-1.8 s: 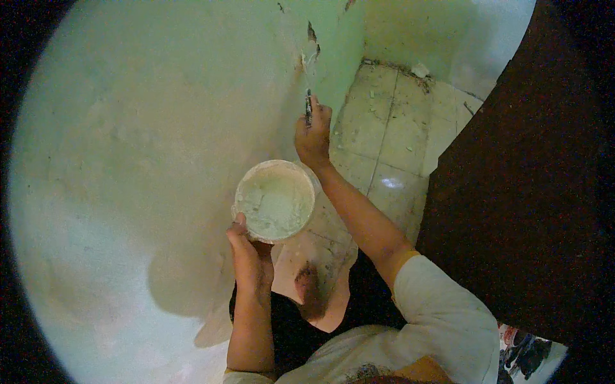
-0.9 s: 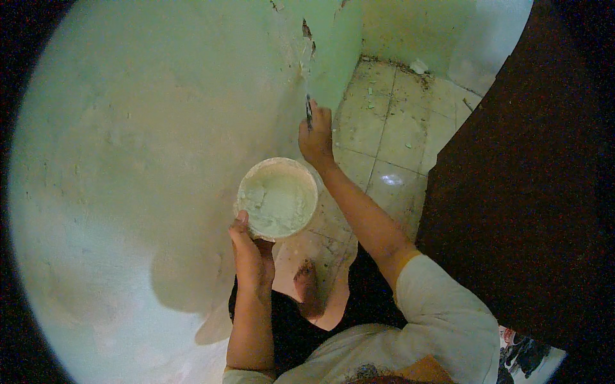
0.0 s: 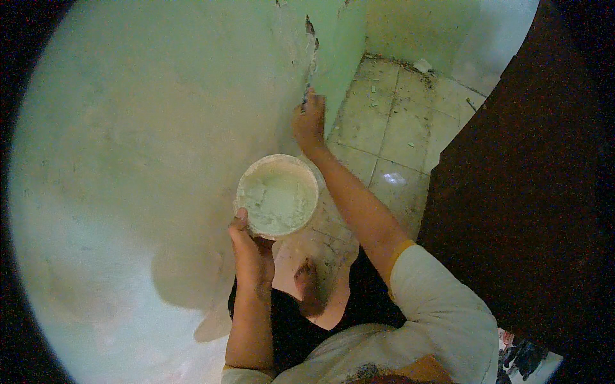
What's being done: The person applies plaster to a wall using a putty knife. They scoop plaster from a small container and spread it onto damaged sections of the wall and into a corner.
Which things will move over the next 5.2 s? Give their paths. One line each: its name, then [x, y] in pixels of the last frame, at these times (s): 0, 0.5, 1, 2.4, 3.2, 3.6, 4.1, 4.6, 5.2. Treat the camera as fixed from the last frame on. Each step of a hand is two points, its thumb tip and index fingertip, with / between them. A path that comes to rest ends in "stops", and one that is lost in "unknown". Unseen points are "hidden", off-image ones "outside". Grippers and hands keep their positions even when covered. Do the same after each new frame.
small round plaster container: [277, 196] [280, 196] [276, 199] [280, 184] [311, 156] [306, 152] [301, 144] [329, 159] [320, 129]
putty knife with dark handle: [309, 79] [315, 81] [315, 88] [349, 90] [358, 163] [355, 162] [327, 169] [352, 151] [320, 104]
left hand: [240, 211]/[256, 200] [241, 210]/[257, 200] [236, 212]/[255, 201] [242, 199]/[257, 194] [280, 166]/[286, 162] [276, 162]/[286, 162] [265, 152]/[281, 151] [296, 158]/[307, 165] [285, 121]/[305, 126]
right hand: [301, 105]/[311, 89] [311, 101]/[320, 84] [314, 106]/[320, 94] [354, 101]/[355, 90] [372, 150]/[372, 153] [369, 155]/[364, 156] [343, 178]/[344, 169] [357, 146]/[360, 144] [332, 111]/[335, 101]

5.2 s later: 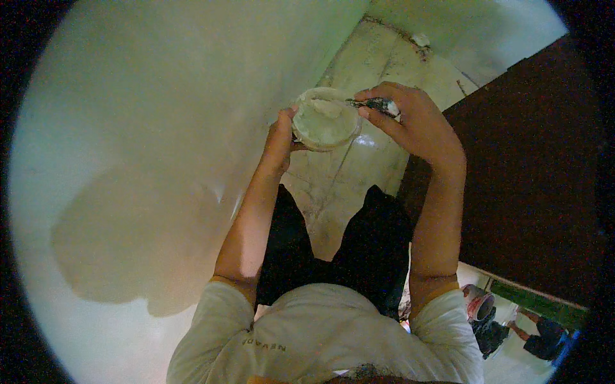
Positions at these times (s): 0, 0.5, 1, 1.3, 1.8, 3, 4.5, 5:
small round plaster container: [326, 119] [339, 121] [345, 116] [345, 122] [352, 127] [346, 119] stops
putty knife with dark handle: [352, 104] [355, 100] [361, 120] [367, 121] [364, 117] [371, 115] [363, 131] [372, 136]
left hand: [291, 108]/[307, 114] [310, 111]/[322, 113] [319, 111]/[331, 111] [314, 117]/[327, 115] [323, 118]/[334, 118] [318, 121]/[327, 121] [316, 121]/[325, 121] [316, 124]/[324, 126]
right hand: [366, 115]/[366, 102] [361, 105]/[357, 95] [374, 127]/[365, 118] [383, 127]/[378, 117] [378, 120]/[370, 113] [381, 117]/[385, 112] [383, 137]/[373, 129] [393, 141]/[384, 132]

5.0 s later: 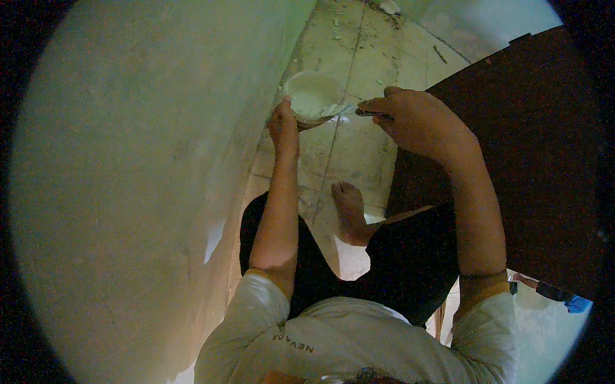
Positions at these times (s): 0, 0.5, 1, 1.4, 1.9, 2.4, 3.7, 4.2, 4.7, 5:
putty knife with dark handle: [354, 111] [373, 104] [359, 103] [343, 94] [345, 113] [338, 111] [362, 98] [359, 95] [349, 98] [343, 100]
left hand: [284, 98]/[293, 102] [286, 96]/[293, 100] [293, 100]/[283, 90] [291, 101]/[289, 95] stops
right hand: [380, 119]/[369, 108] [400, 106]/[390, 98] [371, 102]/[374, 106] [360, 88]/[361, 96] [357, 106]/[360, 120] [357, 107]/[352, 115] [379, 100]/[377, 95] [370, 90]/[373, 101] [358, 95]/[361, 104] [354, 99]/[352, 96]

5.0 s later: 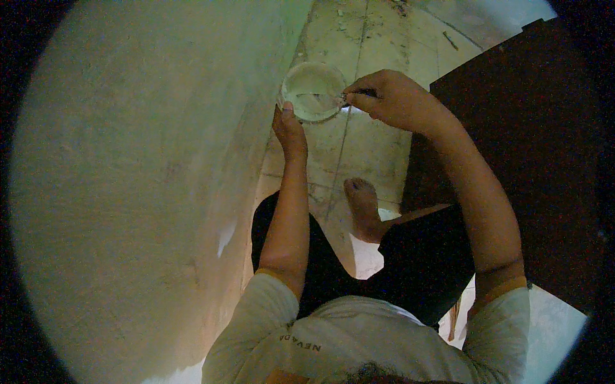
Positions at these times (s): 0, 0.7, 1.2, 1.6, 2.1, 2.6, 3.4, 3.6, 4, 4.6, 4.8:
small round plaster container: [313, 92] [320, 97] [321, 100] [322, 100] [302, 105] [323, 127] [306, 156] [303, 159] [301, 156] [294, 160] [293, 160]
putty knife with dark handle: [338, 99] [346, 99] [347, 97] [354, 96] [345, 97] [349, 22] [291, 0] [272, 8] [270, 14] outside outside
left hand: [286, 103]/[288, 95] [287, 104]/[295, 101] [285, 103]/[299, 100] [287, 101]/[299, 99] [276, 106]/[287, 102] [289, 125]/[302, 123] [278, 157]/[288, 152] [275, 160]/[285, 154] [273, 157]/[283, 152] [267, 162]/[277, 156] [267, 161]/[277, 156]
right hand: [349, 99]/[349, 95] [358, 92]/[359, 102] [360, 91]/[361, 103] [369, 89]/[365, 97] [373, 92]/[375, 100] [367, 28]/[362, 37] [282, 13]/[292, 6] [262, 25]/[277, 11] [264, 42]/[276, 24] outside [268, 13]/[273, 5]

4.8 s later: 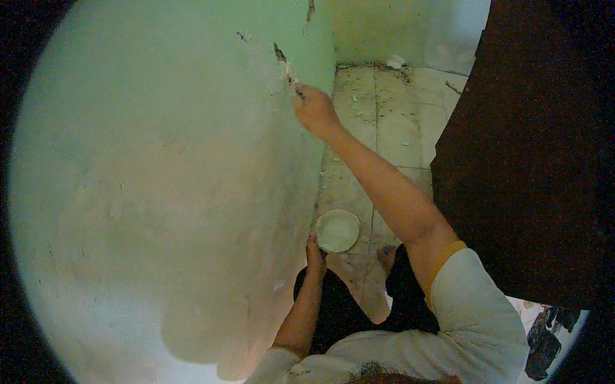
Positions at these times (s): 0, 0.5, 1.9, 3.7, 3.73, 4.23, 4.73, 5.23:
small round plaster container: [336, 231] [348, 232] [340, 238] [345, 242] [346, 242] [342, 225] [325, 172] [320, 170]
putty knife with dark handle: [293, 82] [324, 78] [310, 67] [296, 76] [301, 71] [307, 31] [345, 144] [351, 159]
left hand: [311, 233]/[322, 228] [321, 229]/[331, 227] [315, 237]/[325, 235] [317, 242]/[329, 238] [317, 242]/[329, 237] [314, 229]/[325, 223] [292, 182]/[308, 175] [285, 181]/[302, 172]
right hand: [295, 98]/[299, 90] [330, 79]/[333, 87] [311, 74]/[316, 69] [299, 85]/[304, 78] [302, 79]/[307, 71] [325, 33]/[328, 41] [353, 113]/[358, 128] [360, 135]/[361, 149]

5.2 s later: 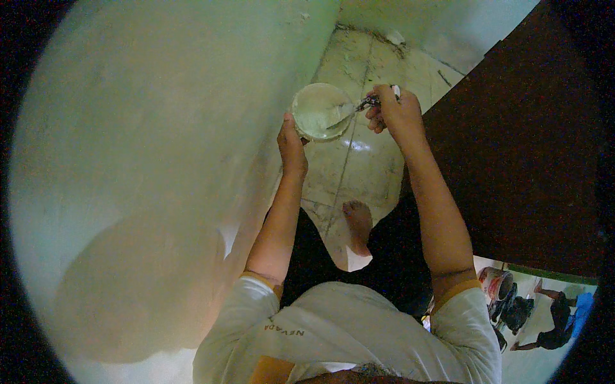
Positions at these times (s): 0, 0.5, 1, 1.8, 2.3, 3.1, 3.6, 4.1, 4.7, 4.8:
small round plaster container: [321, 112] [326, 106] [330, 105] [333, 111] [333, 115] [307, 145] [321, 182] stops
putty knife with dark handle: [360, 107] [357, 101] [358, 95] [354, 96] [354, 99] [359, 73] [321, 15] [297, 12] [322, 8] [310, 9]
left hand: [286, 114]/[300, 111] [291, 107]/[306, 105] [295, 104]/[310, 104] [297, 108]/[311, 108] [300, 110]/[313, 112] [277, 145]/[292, 143] [293, 180]/[303, 180] stops
right hand: [377, 87]/[371, 101] [372, 88]/[367, 101] [373, 80]/[370, 92] [374, 78]/[361, 88] [383, 80]/[370, 89] [394, 73]/[378, 75] [325, 19]/[322, 22] [284, 21]/[299, 15] [318, 13]/[326, 12] [304, 11]/[314, 8]

